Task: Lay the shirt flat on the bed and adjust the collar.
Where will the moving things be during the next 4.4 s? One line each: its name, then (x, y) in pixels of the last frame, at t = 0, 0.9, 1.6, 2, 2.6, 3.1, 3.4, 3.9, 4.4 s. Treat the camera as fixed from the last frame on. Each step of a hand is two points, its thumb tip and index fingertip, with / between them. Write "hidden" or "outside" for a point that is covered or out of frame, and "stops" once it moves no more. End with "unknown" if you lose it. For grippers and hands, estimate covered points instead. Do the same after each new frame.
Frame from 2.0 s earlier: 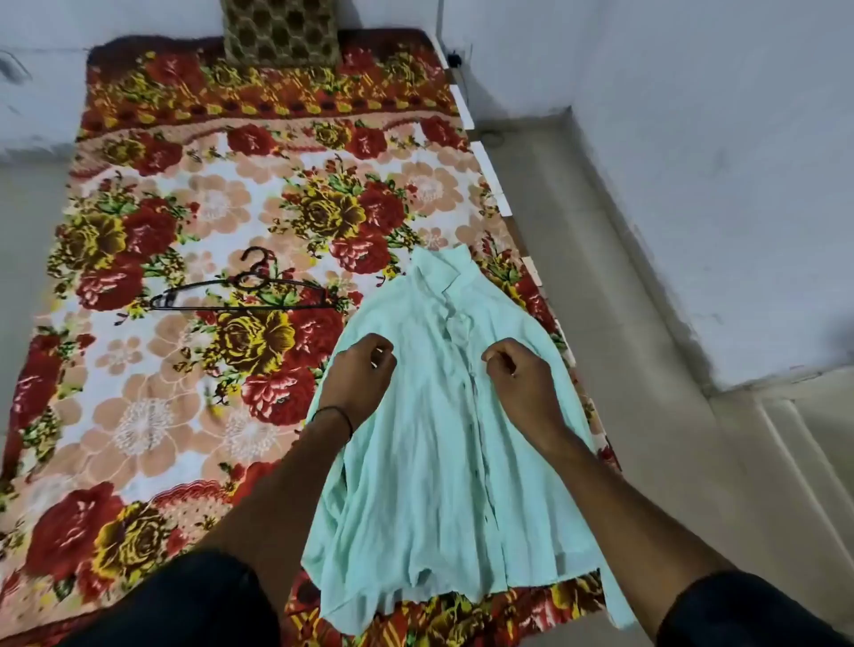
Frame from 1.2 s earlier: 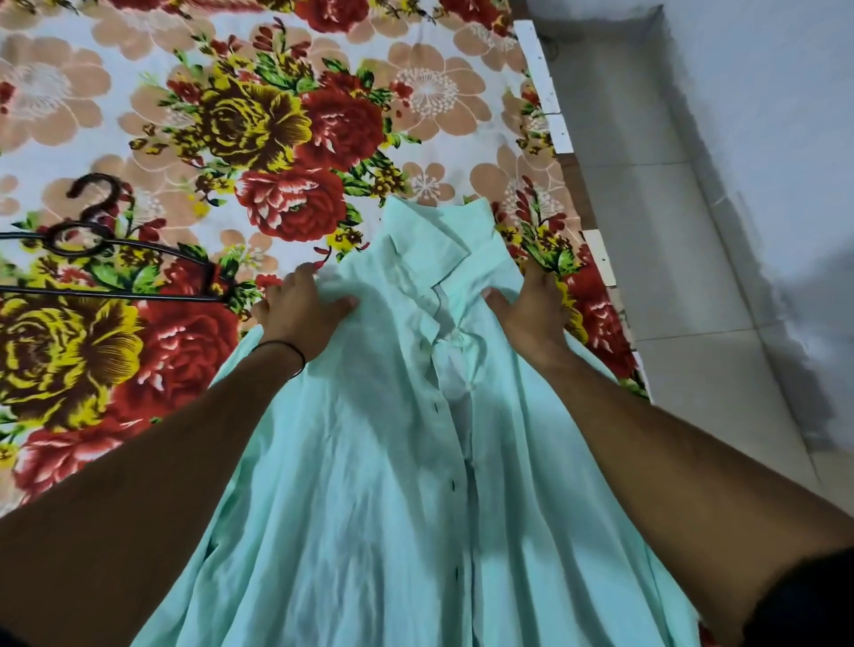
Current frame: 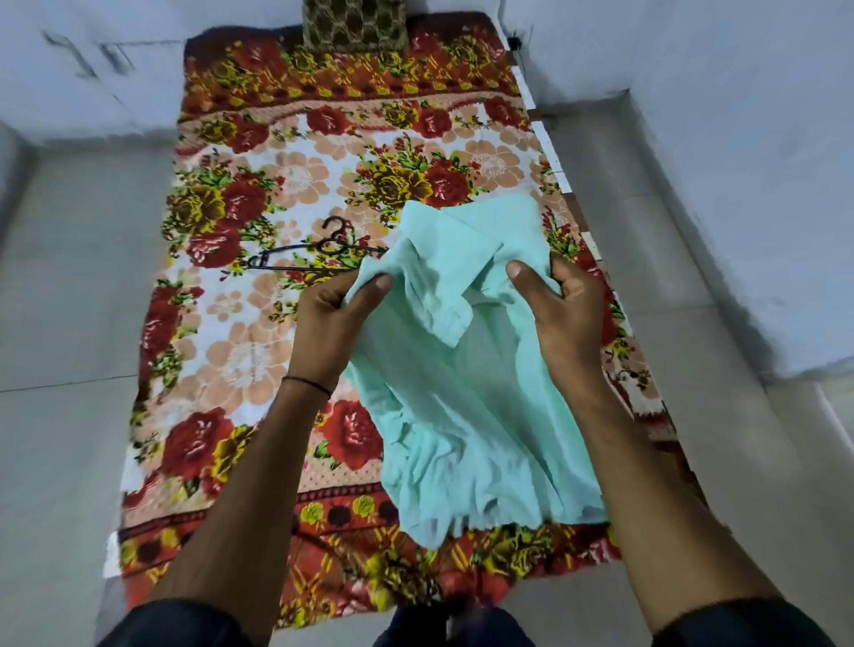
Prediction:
mint green button-up shirt: (474, 374) hidden (241, 433) (319, 388) (323, 387) (328, 398) (326, 393) (331, 377) (316, 391)

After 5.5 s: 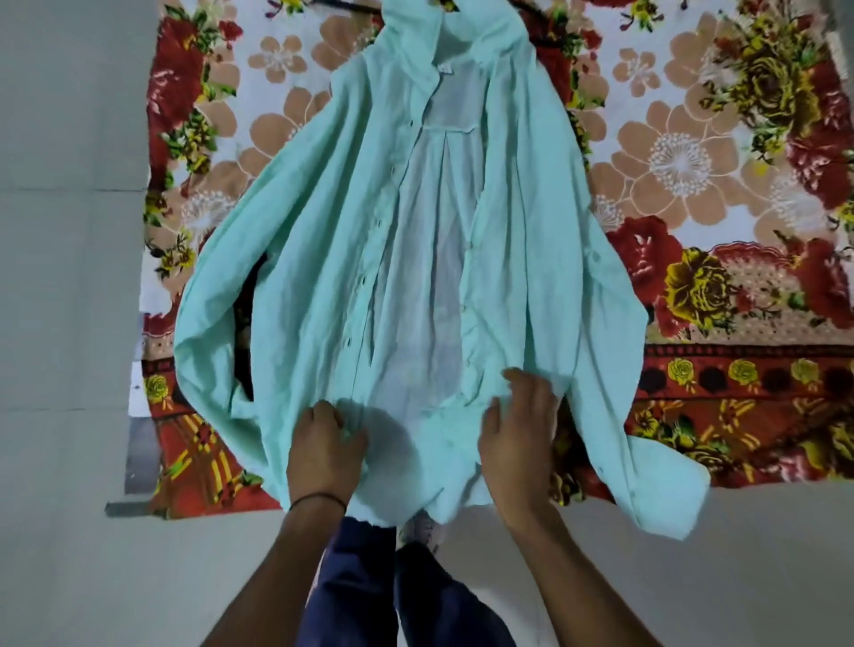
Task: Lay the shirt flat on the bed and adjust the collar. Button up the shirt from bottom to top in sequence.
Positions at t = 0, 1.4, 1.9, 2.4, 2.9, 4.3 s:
mint green button-up shirt: (420, 267) (412, 281) (409, 283) (409, 283) (406, 283) (410, 288)
left hand: (360, 429)/(338, 429) (367, 412)/(343, 416) (380, 433)/(377, 445) (369, 403)/(354, 409) (368, 398)/(353, 400) (382, 412)/(385, 410)
right hand: (499, 402)/(502, 379) (446, 420)/(445, 420) (411, 420)/(409, 413) (398, 416)/(395, 415) (395, 414)/(394, 414) (404, 411)/(402, 413)

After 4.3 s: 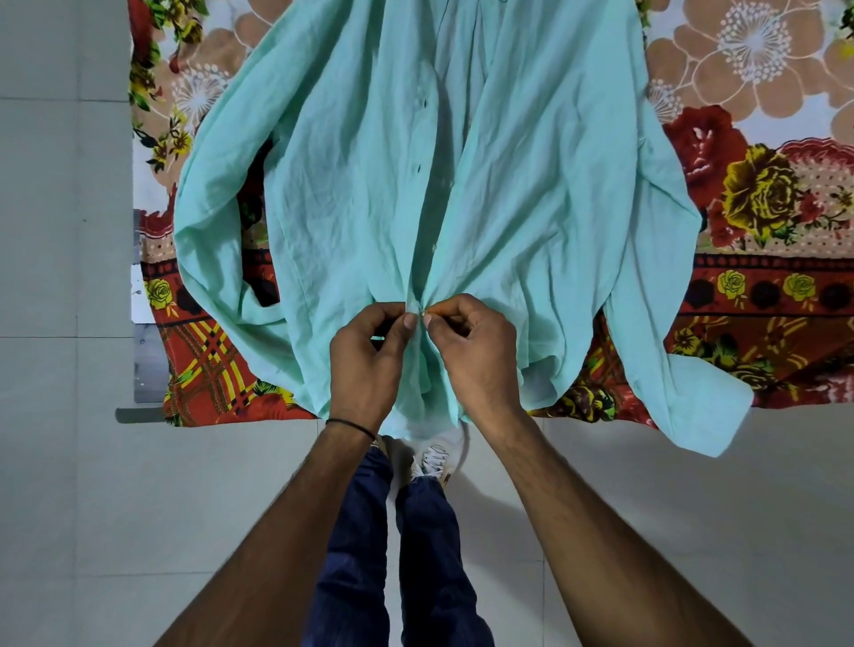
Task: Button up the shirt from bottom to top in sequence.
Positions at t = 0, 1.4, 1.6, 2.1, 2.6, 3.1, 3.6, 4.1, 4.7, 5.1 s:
mint green button-up shirt: (440, 173) (448, 178) (447, 178) (443, 181) (444, 180) (445, 183) (447, 184) (447, 185) (450, 188) (452, 179)
left hand: (408, 315)/(410, 314) (404, 276)/(407, 275) (438, 252)/(426, 249) (414, 259)/(411, 256) (416, 261)/(421, 263) (414, 264)/(424, 260) (431, 263)/(425, 265) (423, 260)/(426, 267) (424, 260)/(428, 269) (419, 223)/(422, 219)
right hand: (431, 315)/(429, 318) (465, 269)/(463, 267) (459, 248)/(452, 240) (443, 260)/(442, 259) (440, 250)/(439, 254) (445, 255)/(441, 256) (441, 247)/(439, 257) (447, 250)/(447, 260) (453, 257)/(453, 261) (473, 216)/(470, 210)

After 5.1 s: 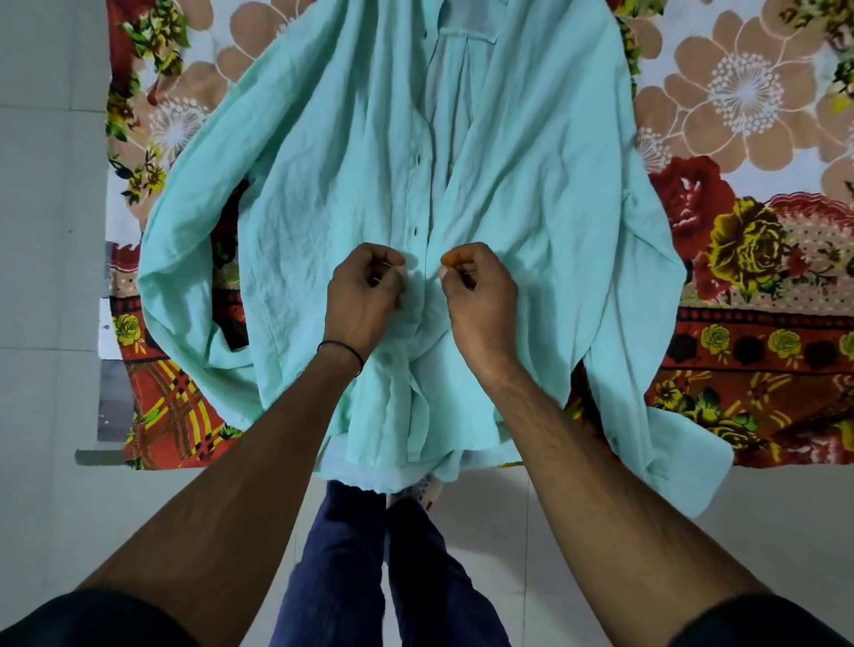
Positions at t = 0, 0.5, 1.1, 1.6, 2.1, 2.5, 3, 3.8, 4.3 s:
mint green button-up shirt: (430, 229) (426, 219) (426, 213) (429, 214) (432, 210) stops
left hand: (395, 272)/(399, 267) (406, 245)/(402, 237) (402, 241)/(405, 236) (400, 229)/(412, 238) (417, 238)/(411, 239) (412, 231)/(414, 242) (405, 213)/(406, 208) (417, 165)/(425, 169) (419, 172)/(432, 165)
right hand: (450, 268)/(447, 263) (434, 239)/(434, 242) (431, 232)/(427, 235) (430, 232)/(423, 238) (424, 213)/(443, 243) (434, 229)/(438, 255) (448, 201)/(449, 206) (459, 162)/(452, 171) (448, 154)/(441, 163)

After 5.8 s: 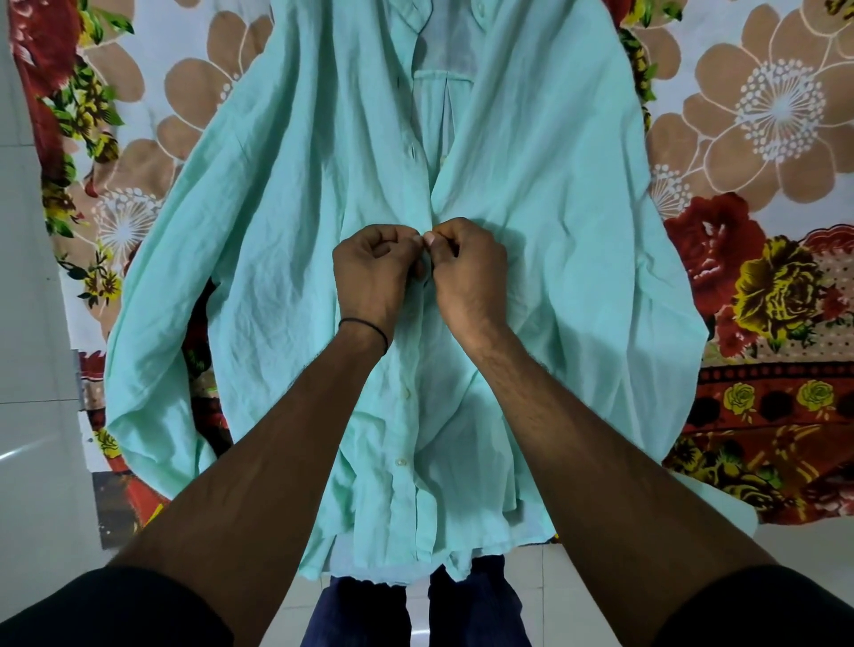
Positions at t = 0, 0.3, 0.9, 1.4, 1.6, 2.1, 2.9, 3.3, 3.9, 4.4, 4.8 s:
mint green button-up shirt: (420, 296) (422, 296) (423, 299) (426, 299) (425, 299) (428, 295) (432, 298) (438, 297) (440, 298) (434, 300) (428, 301)
left hand: (416, 245)/(417, 248) (416, 241)/(420, 247) (398, 214)/(403, 214) (429, 162)/(410, 159) (406, 166)/(406, 164) (430, 161)/(403, 170) (409, 158)/(415, 166) (415, 162)/(429, 162) (437, 164)/(434, 173) (439, 168)/(443, 174) (439, 170)/(443, 173)
right hand: (436, 232)/(430, 247) (440, 235)/(435, 249) (464, 210)/(457, 210) (459, 146)/(464, 166) (458, 158)/(455, 169) (449, 155)/(443, 166) (448, 151)/(445, 156) (451, 149)/(448, 154) (454, 152)/(444, 171) (456, 151)/(459, 168) (458, 153)/(461, 163)

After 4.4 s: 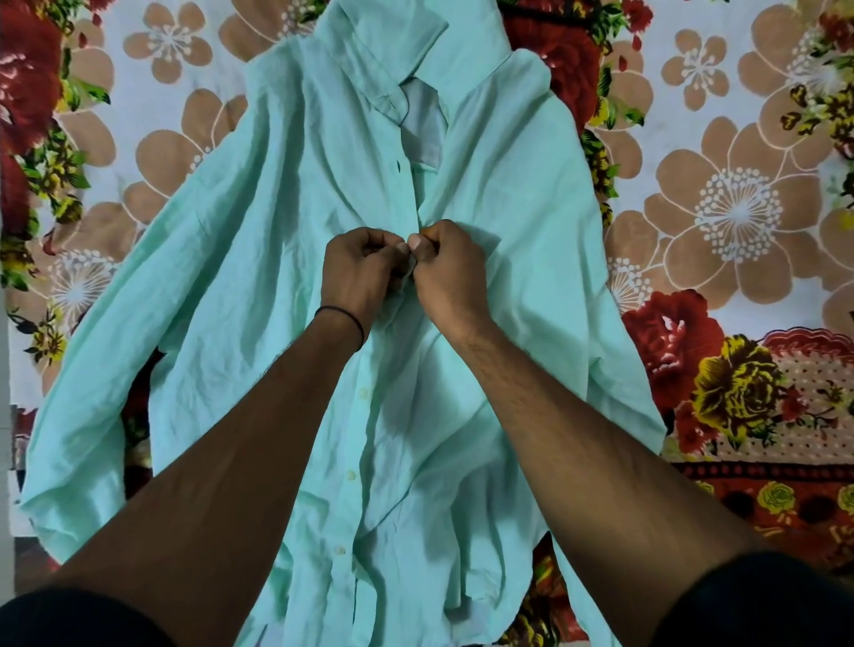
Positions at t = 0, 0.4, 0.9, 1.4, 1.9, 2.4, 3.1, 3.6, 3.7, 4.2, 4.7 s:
left hand: (401, 250)/(405, 255) (401, 251)/(405, 255) (401, 246)/(402, 255) (377, 215)/(386, 209) (402, 150)/(396, 166) (402, 128)/(393, 173) (380, 169)/(380, 170) (377, 178)/(390, 176) (379, 182)/(389, 178) (394, 175)/(399, 167) (398, 164)/(403, 172)
right hand: (418, 235)/(420, 253) (420, 237)/(423, 246) (425, 249)/(427, 252) (455, 198)/(448, 182) (457, 171)/(463, 179) (456, 198)/(459, 176) (458, 192)/(464, 182) (454, 182)/(456, 180) (459, 181)/(456, 183) (413, 156)/(411, 152) (418, 151)/(413, 157)

